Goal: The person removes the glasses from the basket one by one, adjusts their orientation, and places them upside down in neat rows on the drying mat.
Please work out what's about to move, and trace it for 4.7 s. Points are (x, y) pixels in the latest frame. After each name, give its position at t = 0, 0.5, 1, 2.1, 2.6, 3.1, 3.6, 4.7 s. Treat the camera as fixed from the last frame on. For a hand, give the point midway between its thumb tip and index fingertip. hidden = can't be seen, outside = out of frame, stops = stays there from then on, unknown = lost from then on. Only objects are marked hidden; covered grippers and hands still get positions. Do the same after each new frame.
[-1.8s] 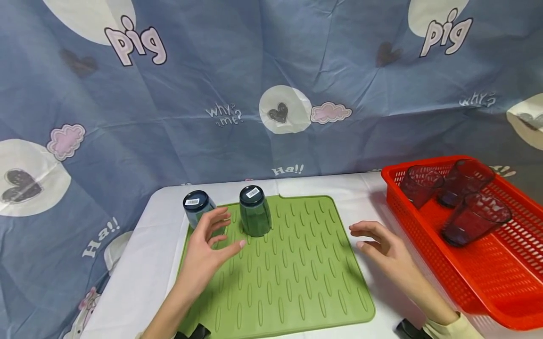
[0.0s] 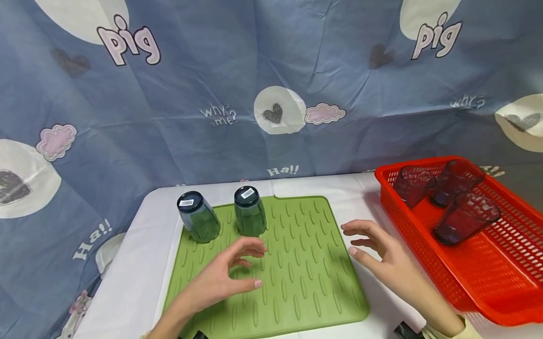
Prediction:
left hand: (258, 263) (260, 265) (259, 265) (263, 271) (263, 272) (257, 268) (259, 271) (260, 275)
right hand: (342, 238) (341, 242) (349, 241) (391, 232) (409, 214) (421, 195) (438, 186) (457, 189)

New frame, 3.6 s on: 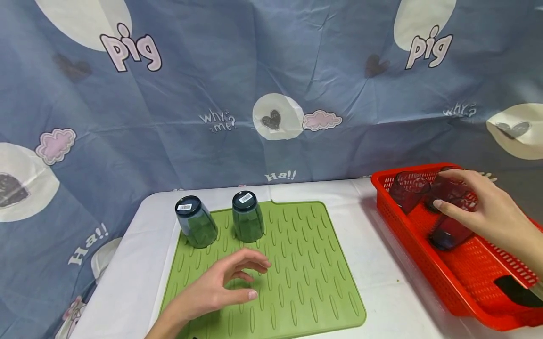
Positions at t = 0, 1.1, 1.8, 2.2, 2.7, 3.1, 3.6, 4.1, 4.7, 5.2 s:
smoky blue drinking glass: (455, 226) (455, 226) (459, 223) (458, 222) (456, 222) (454, 221) (456, 221) (457, 215) (456, 202) (460, 198)
right hand: (432, 191) (451, 194) (451, 207) (451, 209) (451, 210) (449, 207) (451, 206) (456, 202) (460, 195) (462, 194)

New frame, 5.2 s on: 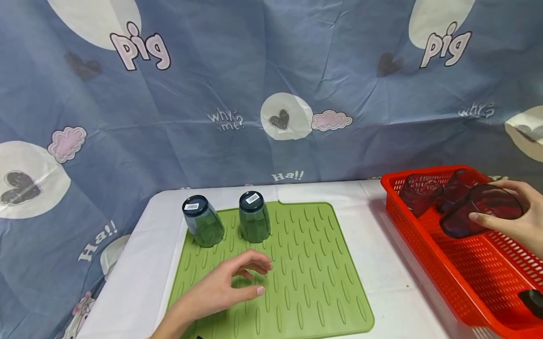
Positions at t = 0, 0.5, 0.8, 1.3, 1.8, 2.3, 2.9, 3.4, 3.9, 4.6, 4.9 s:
smoky blue drinking glass: (481, 211) (485, 204) (487, 202) (486, 200) (483, 201) (471, 200) (456, 202) (443, 207) (430, 209) (410, 212) (404, 214)
right hand: (477, 199) (488, 192) (490, 190) (495, 188) (499, 190) (493, 191) (484, 196) (473, 203) (458, 206) (440, 208) (433, 207)

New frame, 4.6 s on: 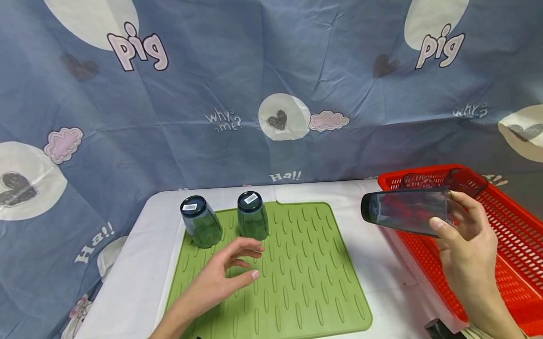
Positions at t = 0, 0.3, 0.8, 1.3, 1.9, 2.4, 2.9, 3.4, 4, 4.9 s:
smoky blue drinking glass: (406, 211) (401, 213) (389, 216) (382, 221) (375, 224) (369, 228) (362, 232) (355, 237) (344, 246) (326, 258)
left hand: (256, 258) (256, 256) (258, 255) (260, 257) (262, 259) (265, 260) (265, 260) (264, 257) (269, 262) (275, 268)
right hand: (436, 206) (429, 206) (417, 211) (410, 214) (403, 217) (397, 220) (387, 224) (379, 229) (368, 236) (348, 248)

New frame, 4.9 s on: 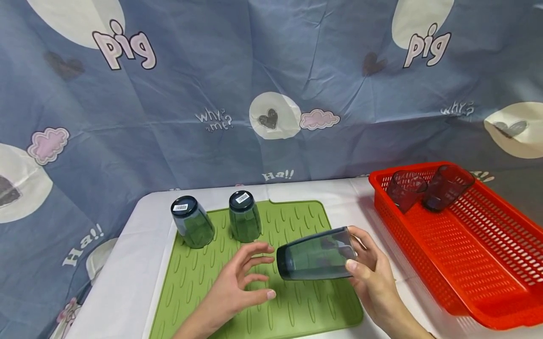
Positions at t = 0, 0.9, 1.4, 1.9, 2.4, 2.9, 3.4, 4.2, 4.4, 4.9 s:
smoky blue drinking glass: (316, 256) (303, 268) (302, 269) (301, 268) (302, 268) (300, 268) (298, 267) (296, 262) stops
right hand: (338, 246) (325, 256) (324, 257) (322, 257) (322, 255) (322, 256) (323, 253) (336, 240) stops

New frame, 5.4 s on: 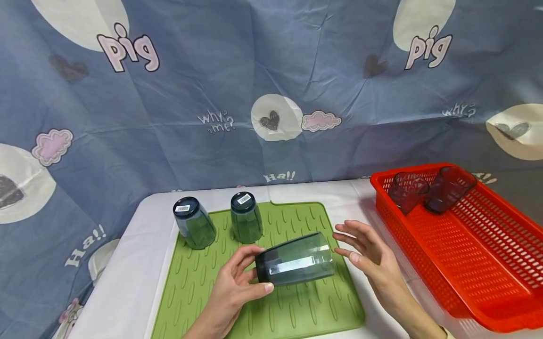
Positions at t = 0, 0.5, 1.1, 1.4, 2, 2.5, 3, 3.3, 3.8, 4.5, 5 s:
smoky blue drinking glass: (295, 260) (292, 258) (287, 255) (287, 256) (287, 258) (287, 260) (288, 265) (286, 261) (278, 263) (273, 258) (272, 255)
left hand: (262, 267) (261, 265) (256, 257) (256, 257) (253, 255) (255, 257) (259, 262) (257, 261) (257, 261) (250, 254) (250, 249)

